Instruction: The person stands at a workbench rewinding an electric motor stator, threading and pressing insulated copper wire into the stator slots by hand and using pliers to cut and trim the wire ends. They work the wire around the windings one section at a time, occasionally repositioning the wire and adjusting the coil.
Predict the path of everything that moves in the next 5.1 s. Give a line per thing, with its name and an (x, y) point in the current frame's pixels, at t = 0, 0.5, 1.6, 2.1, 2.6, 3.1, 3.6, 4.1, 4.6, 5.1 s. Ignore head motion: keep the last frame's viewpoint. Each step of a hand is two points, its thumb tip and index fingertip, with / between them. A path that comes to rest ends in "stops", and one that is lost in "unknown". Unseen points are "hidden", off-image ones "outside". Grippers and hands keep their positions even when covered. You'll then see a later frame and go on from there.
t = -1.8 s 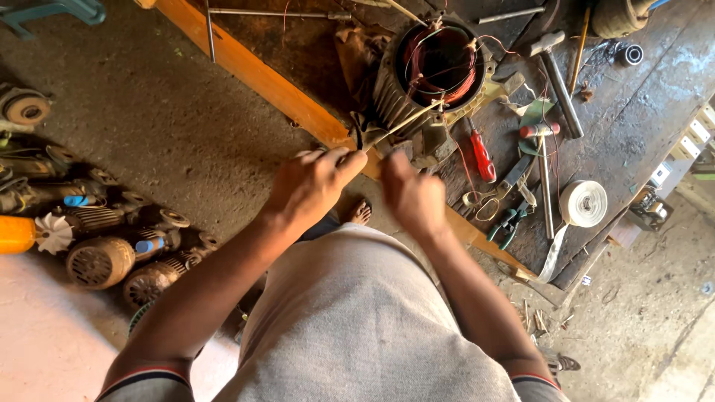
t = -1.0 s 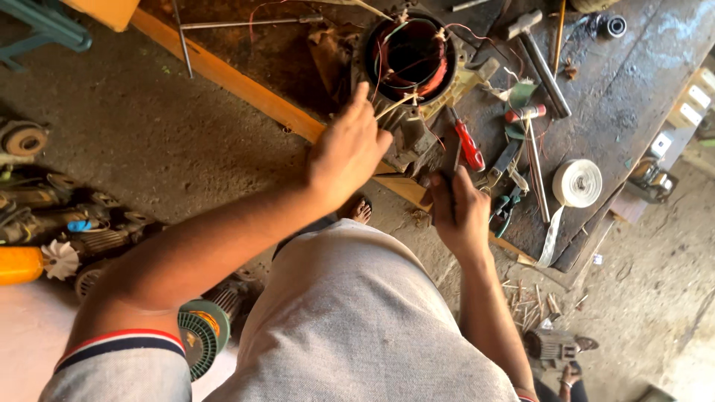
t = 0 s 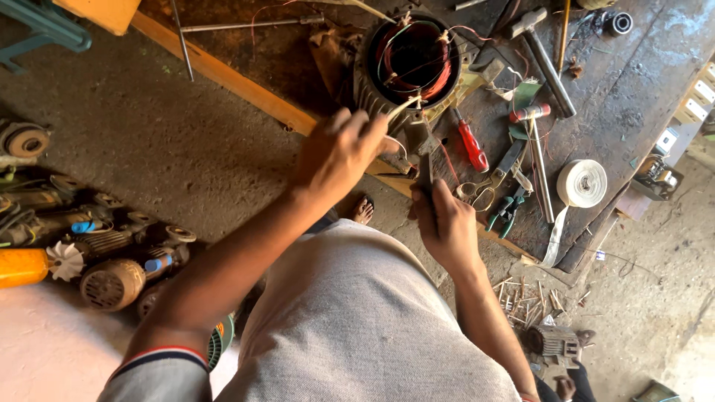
flat metal scraping blade: (425, 173) (359, 178) hidden (380, 159) (388, 149) (378, 153) (364, 165) (364, 166) (367, 166) (385, 139)
left hand: (394, 138)/(373, 132) (347, 179)/(342, 179) (338, 178)/(343, 169) (343, 187)/(348, 177) (335, 181)/(346, 173) (341, 183)/(345, 176) (343, 170)/(347, 170) (340, 177)/(344, 169) (344, 180)/(344, 180) (335, 172)/(342, 168)
right hand: (420, 193)/(418, 193) (369, 176)/(374, 172) (377, 174)/(386, 174) (373, 177)/(384, 177) (381, 171)/(392, 170) (378, 170)/(390, 171) (382, 172)/(387, 170) (370, 178)/(380, 174) (368, 180)/(373, 169) (383, 166)/(391, 164)

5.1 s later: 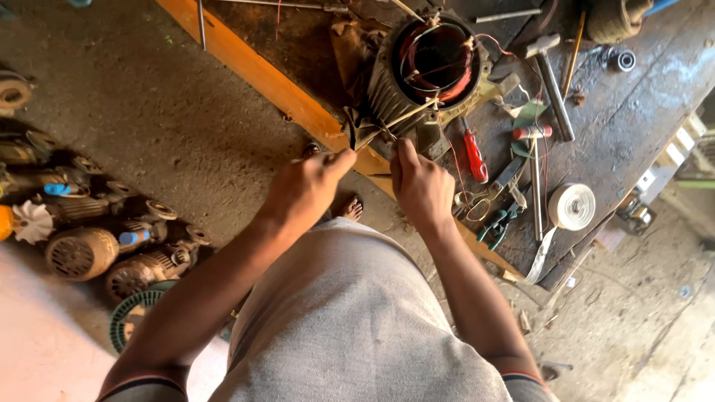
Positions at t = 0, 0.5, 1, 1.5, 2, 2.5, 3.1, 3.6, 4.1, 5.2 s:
flat metal scraping blade: (389, 134) (388, 146) (378, 151) (404, 133) (385, 133) (388, 133) (390, 134) (382, 140) (361, 164) (364, 151)
left hand: (334, 161)/(342, 157) (346, 169)/(348, 166) (332, 167)/(342, 161) (349, 163)/(353, 160) (332, 163)/(338, 156) (342, 170)/(351, 158) (332, 154)/(350, 147) (339, 161)/(346, 156) (344, 173)/(344, 168) (334, 163)/(342, 153)
right hand: (384, 162)/(392, 161) (380, 166)/(388, 164) (376, 168)/(384, 167) (398, 158)/(406, 157) (378, 165)/(385, 164) (376, 164)/(386, 164) (379, 159)/(389, 160) (368, 158)/(382, 162) (368, 178)/(375, 172) (366, 162)/(375, 160)

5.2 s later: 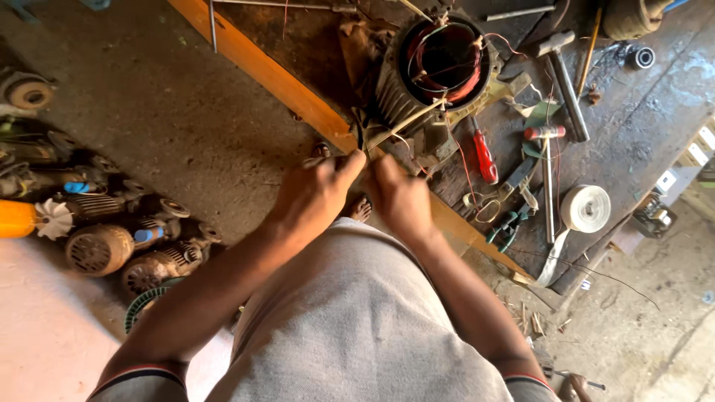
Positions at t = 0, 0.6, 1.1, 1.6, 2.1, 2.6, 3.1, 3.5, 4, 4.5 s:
flat metal scraping blade: (374, 153) (428, 122) (399, 128) (398, 130) (423, 134) (394, 136) (392, 144) (392, 128) (380, 167) (432, 145)
left hand: (344, 165)/(352, 155) (357, 155)/(356, 152) (346, 164)/(362, 151) (350, 165)/(353, 161) (363, 160)/(360, 155) (345, 162)/(353, 152) (368, 171)/(375, 167) (342, 153)/(358, 142) (352, 165)/(362, 148) (396, 139)/(388, 138)
right hand: (376, 164)/(386, 161) (415, 149)/(421, 144) (386, 161)/(395, 160) (380, 158)/(394, 158) (417, 155)/(425, 149) (378, 156)/(391, 157) (387, 161)/(388, 152) (383, 152)/(394, 158) (377, 182)/(382, 180) (429, 168)/(428, 171)

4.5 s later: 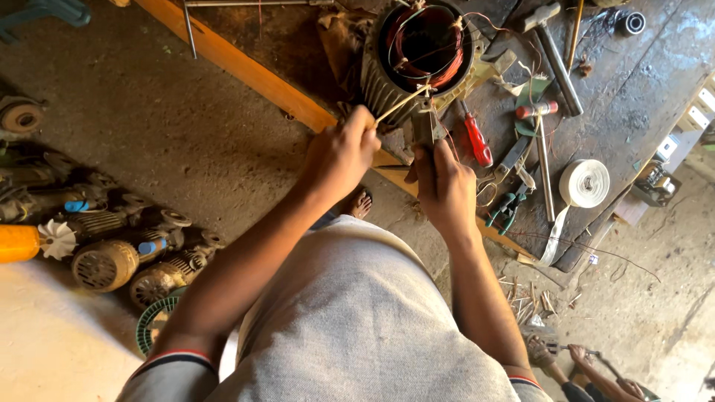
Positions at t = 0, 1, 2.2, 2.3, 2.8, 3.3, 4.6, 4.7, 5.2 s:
motor stator with copper windings: (422, 51) (422, 51) (394, 52) (401, 55) (412, 80) (398, 84) stops
flat metal scraping blade: (422, 130) (394, 184) (424, 144) stops
left hand: (382, 125)/(374, 126) (288, 180)/(297, 183) outside outside (379, 11)/outside (359, 113)/(350, 90) (371, 103)/(393, 86) (374, 99)/(395, 84) (365, 99)/(387, 78)
right hand: (419, 153)/(419, 156) (393, 194)/(398, 192) (399, 86)/(432, 76) (410, 80)/(446, 68) (523, 15)/(518, 2) (465, 133)/(427, 144) (356, 117)/(349, 110) (356, 116)/(346, 110) (349, 116)/(341, 112)

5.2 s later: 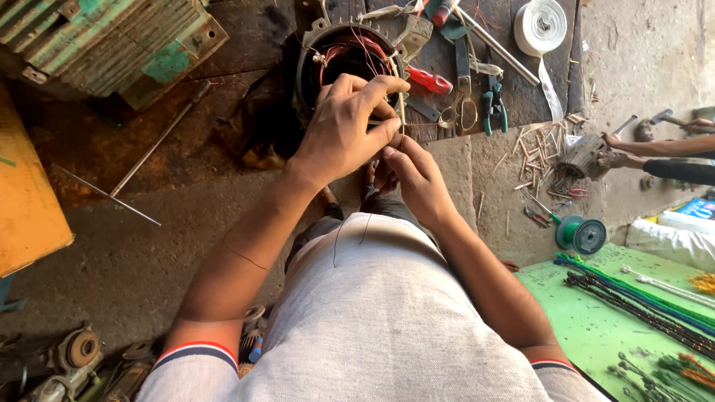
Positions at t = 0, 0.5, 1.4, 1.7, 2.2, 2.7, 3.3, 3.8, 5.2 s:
left hand: (398, 125)/(407, 88) (398, 123)/(409, 103) (397, 121)/(404, 100) (401, 120)/(405, 98) (399, 120)/(402, 101) (398, 121)/(400, 101) (395, 122)/(398, 103) (394, 121)/(397, 104) (385, 136)/(387, 125)
right hand: (389, 150)/(376, 151) (379, 144)/(368, 149) (412, 139)/(410, 132) (400, 139)/(407, 118) (411, 133)/(421, 131) (407, 141)/(406, 145) (418, 145)/(412, 150) (422, 141)/(408, 149) (468, 163)/(477, 156)

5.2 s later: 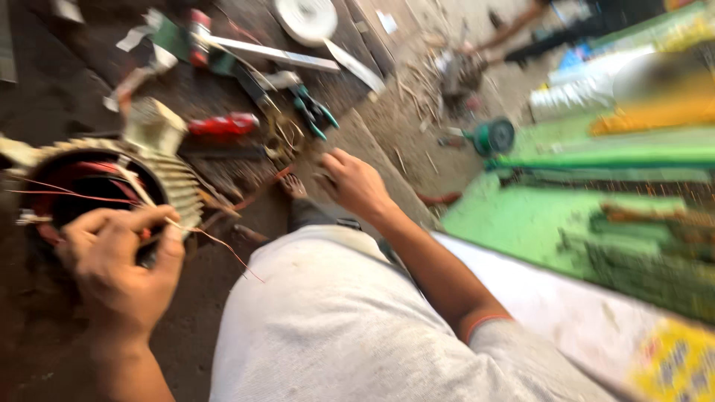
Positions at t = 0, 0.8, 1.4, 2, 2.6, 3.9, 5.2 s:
teal-handled cutters: (311, 109) (318, 86) (274, 178) (212, 191) (212, 194) (217, 240) (157, 282)
red-handled pliers: hidden hidden hidden hidden hidden (342, 125) (294, 196)
left hand: (179, 229)/(172, 219) (217, 197)/(214, 176) (212, 210)/(210, 207) (210, 214)/(203, 213) (222, 226)/(220, 220) (228, 295)/(213, 273) (155, 303)/(144, 315)
right hand: (315, 177)/(321, 165) (311, 104)/(310, 60) (295, 184)/(261, 174) (232, 204)/(196, 189) (218, 227)/(224, 226) (238, 257)/(222, 216) (300, 196)/(285, 193)

